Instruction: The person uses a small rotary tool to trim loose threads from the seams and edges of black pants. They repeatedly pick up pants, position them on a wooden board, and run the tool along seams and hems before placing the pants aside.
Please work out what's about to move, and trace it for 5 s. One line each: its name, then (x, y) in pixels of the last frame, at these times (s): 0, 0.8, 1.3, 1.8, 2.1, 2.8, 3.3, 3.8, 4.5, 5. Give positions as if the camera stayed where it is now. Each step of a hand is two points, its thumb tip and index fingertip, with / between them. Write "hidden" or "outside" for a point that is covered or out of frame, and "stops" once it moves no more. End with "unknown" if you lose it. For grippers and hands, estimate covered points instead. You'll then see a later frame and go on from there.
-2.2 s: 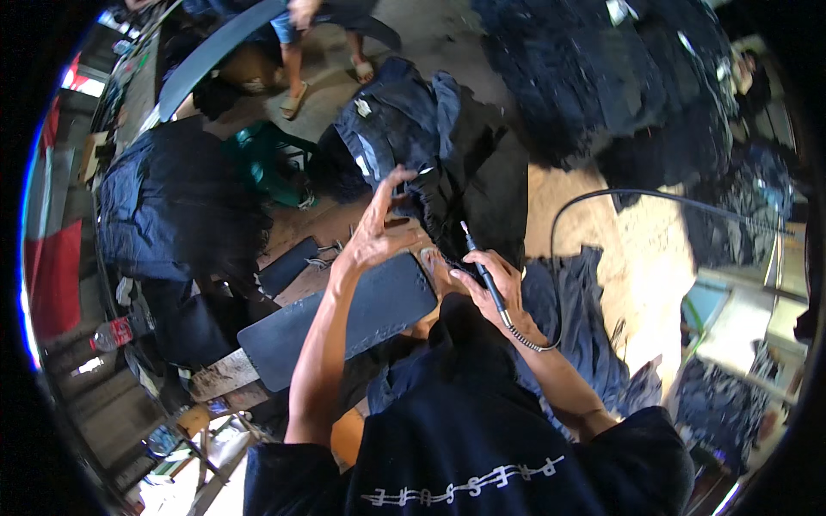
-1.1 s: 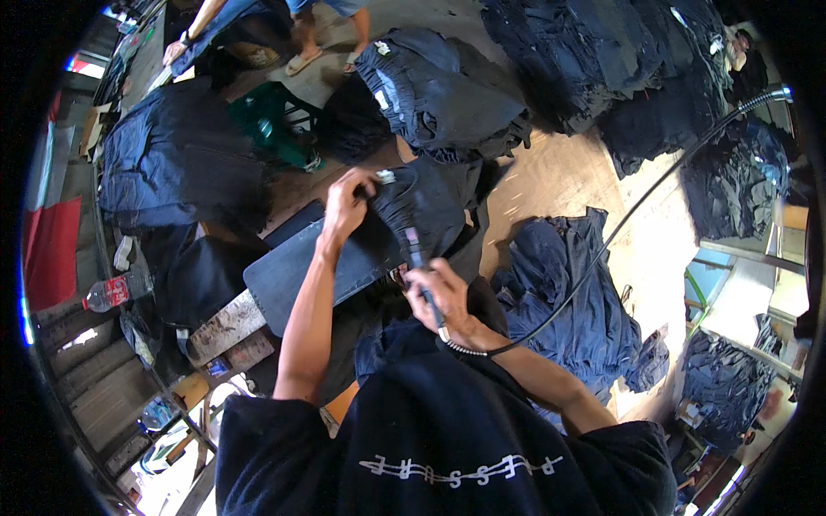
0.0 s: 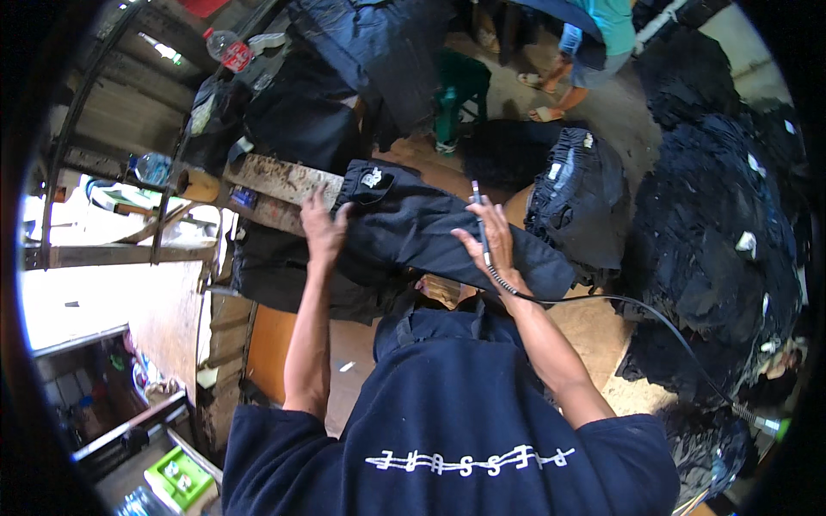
black rotary tool with pink tip: (483, 230) (532, 242) (408, 234) (407, 236) (408, 237) (408, 235) (411, 233) (412, 230) (416, 225) (419, 223)
black pants with white logo: (426, 226) (433, 232) (403, 211) (397, 214) (395, 214) (391, 221) (390, 218) stops
left hand: (340, 203)/(324, 180) (389, 214)/(373, 183) (386, 220)/(369, 185) (385, 221)/(364, 186) (384, 222)/(364, 187) (385, 222)/(359, 188) stops
right hand: (454, 232)/(471, 208) (521, 216)/(521, 209) (398, 228)/(394, 212) (399, 231)/(394, 216) (399, 231)/(394, 216) (401, 231)/(397, 215) (402, 230)/(400, 215) (406, 228)/(403, 211) (408, 223)/(408, 206) (408, 220)/(412, 204)

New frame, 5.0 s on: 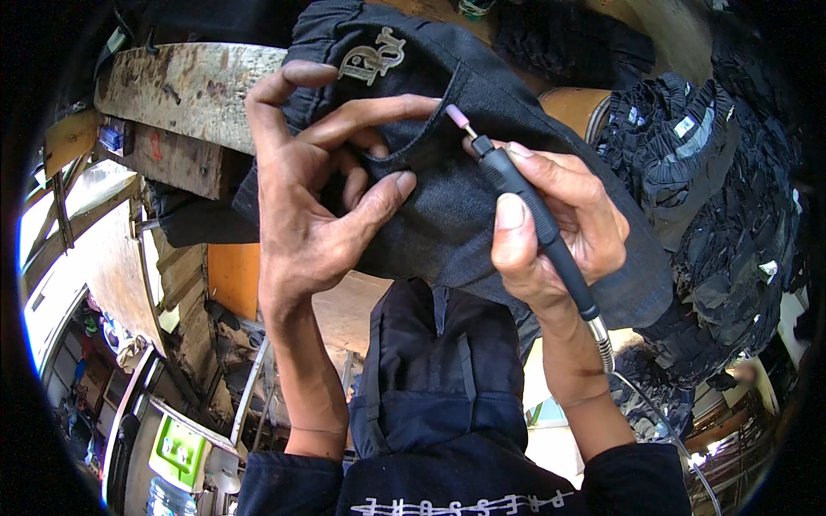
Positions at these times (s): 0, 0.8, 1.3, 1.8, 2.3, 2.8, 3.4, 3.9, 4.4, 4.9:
black rotary tool with pink tip: (539, 222) (549, 215) (646, 221) (613, 206) (544, 102) (568, 213) (566, 209) (582, 222) (582, 218) (590, 211)
black pants with white logo: (458, 174) (458, 180) (498, 183) (494, 182) (447, 175) (455, 178) (449, 184) (464, 197) (466, 199) (473, 193)
left hand: (406, 177)/(325, 69) (407, 193)/(418, 109) (414, 172)/(281, 118) (414, 155)/(369, 117) (287, 103)/(174, 44) (417, 62)/(286, 11) (399, 54)/(276, 16) (410, 48)/(278, 10) (399, 54)/(277, 16) (410, 48)/(298, 22)
right hand: (501, 195)/(520, 145) (508, 180)/(527, 138) (649, 190)/(643, 133) (563, 156)/(597, 138) (467, 59)/(500, 38) (536, 193)/(534, 155) (524, 186)/(519, 149) (550, 198)/(543, 160) (554, 194)/(546, 159) (551, 189)/(556, 149)

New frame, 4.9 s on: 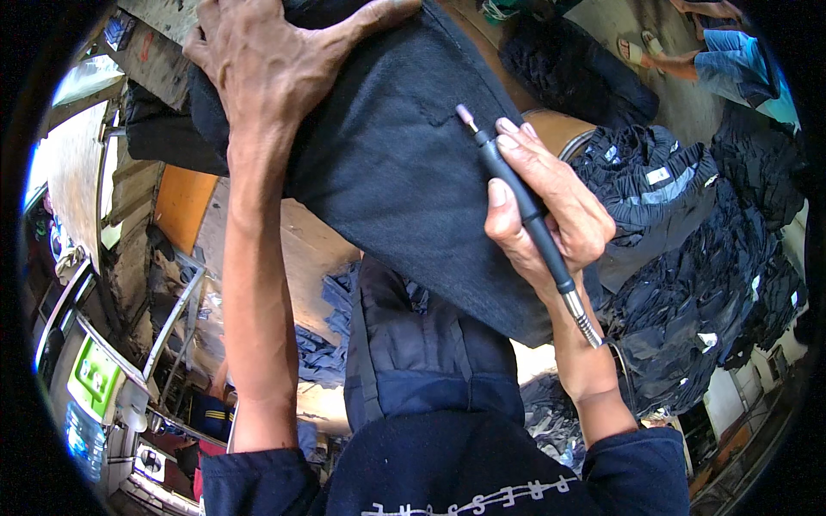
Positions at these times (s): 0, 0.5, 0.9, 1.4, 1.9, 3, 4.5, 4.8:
black rotary tool with pink tip: (527, 209) (579, 192) (587, 204) (509, 60) (599, 320) (580, 311) (557, 322) (563, 320)
black pants with white logo: (413, 161) (413, 151) (402, 144) (368, 131) (393, 141) (457, 237) (463, 246) (467, 245)
left hand: (401, 10)/outside (295, 34)/(157, 54) (352, 209)/(335, 200) (229, 118)/(213, 131) (565, 245)/(568, 195) (587, 236)/(570, 207) (588, 239)/(574, 204) (588, 235)/(575, 201)
right hand: (492, 176)/(508, 138) (521, 159)/(550, 135) (543, 162)/(557, 154) (462, 35)/(470, 12) (603, 300)/(611, 267) (569, 291)/(580, 275) (547, 310)/(548, 298) (553, 307)/(555, 293)

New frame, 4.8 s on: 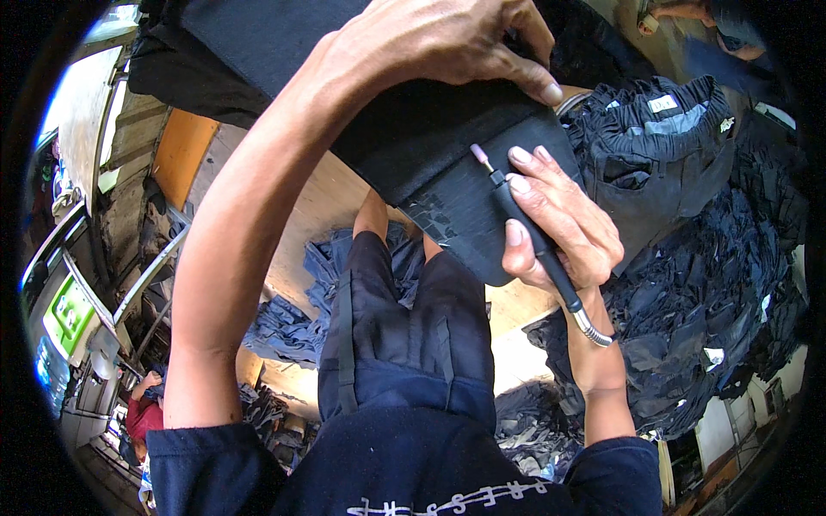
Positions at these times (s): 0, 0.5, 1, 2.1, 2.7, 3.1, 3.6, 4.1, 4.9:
black rotary tool with pink tip: (530, 232) (548, 222) (560, 218) (519, 245) (492, 256) (478, 262) (488, 259) (505, 250) (493, 257)
left hand: (556, 96)/(536, 65) (562, 93)/(539, 60) (551, 96)/(526, 63) (558, 91)/(525, 57) (555, 96)/(520, 59) (557, 96)/(521, 59) (561, 99)/(532, 61) stops
right hand: (514, 212)/(513, 180) (537, 201)/(541, 158) (546, 195)/(556, 155) (507, 220)/(513, 180) (480, 234)/(474, 203) (464, 244)/(452, 214) (477, 238)/(468, 205) (494, 227)/(494, 194) (481, 236)/(475, 206)

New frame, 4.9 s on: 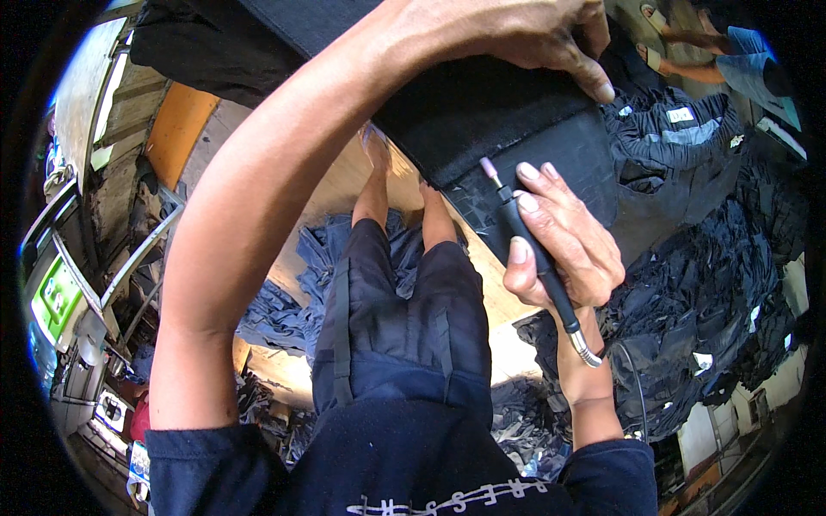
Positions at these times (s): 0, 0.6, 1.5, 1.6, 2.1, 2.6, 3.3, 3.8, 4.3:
black rotary tool with pink tip: (533, 249) (539, 245) (527, 252) (527, 250) (589, 222) (579, 223) (593, 216) (631, 207) (619, 106)
black pants with white logo: (419, 84) (425, 82) (424, 84) (426, 83) (425, 86) (423, 81) (424, 82) (421, 80) outside
left hand: (602, 96)/(575, 55) (602, 96)/(574, 55) (602, 96)/(573, 53) (606, 99)/(577, 57) (611, 88)/(581, 55) (610, 85)/(586, 61) (614, 80)/(582, 59) (597, 37)/(575, 25) (318, 86)/(306, 67)
right hand: (520, 227)/(520, 196) (527, 224)/(529, 189) (513, 233)/(511, 199) (514, 231)/(511, 197) (576, 204)/(588, 160) (567, 204)/(577, 162) (582, 196)/(596, 156) (637, 183)/(648, 141) (579, 42)/(594, 48)

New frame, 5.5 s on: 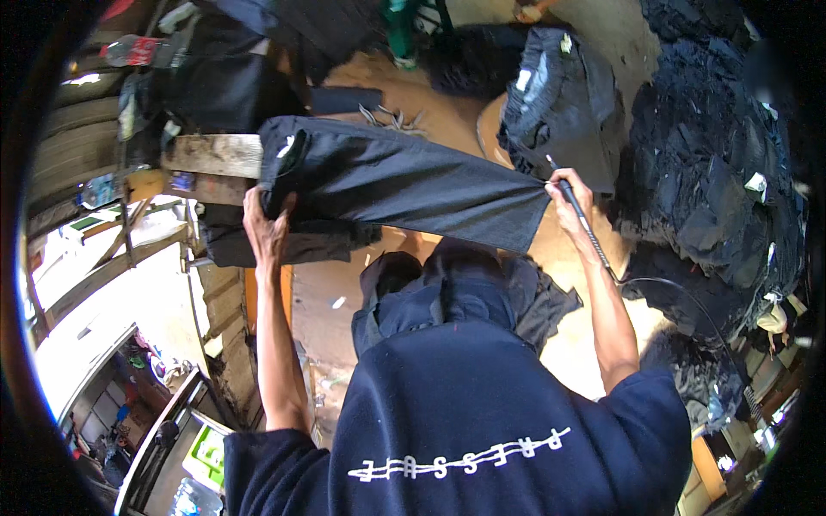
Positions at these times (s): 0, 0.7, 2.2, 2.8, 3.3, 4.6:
black rotary tool with pink tip: (576, 206) (714, 132) (348, 164) (322, 192) (321, 192) (322, 179)
black pants with white logo: (400, 181) (566, 154) (338, 169) (331, 155) (336, 156) (339, 159)
left hand: (290, 198)/(267, 191) (501, 147)/(456, 142) (318, 181)/(288, 167) (310, 188)/(276, 172) (308, 190)/(275, 173) (312, 185)/(269, 177)
right hand: (549, 188)/(553, 182) (711, 103)/(715, 102) (334, 162)/(330, 144) (316, 192)/(305, 180) (317, 191)/(306, 177) (319, 180)/(309, 166)

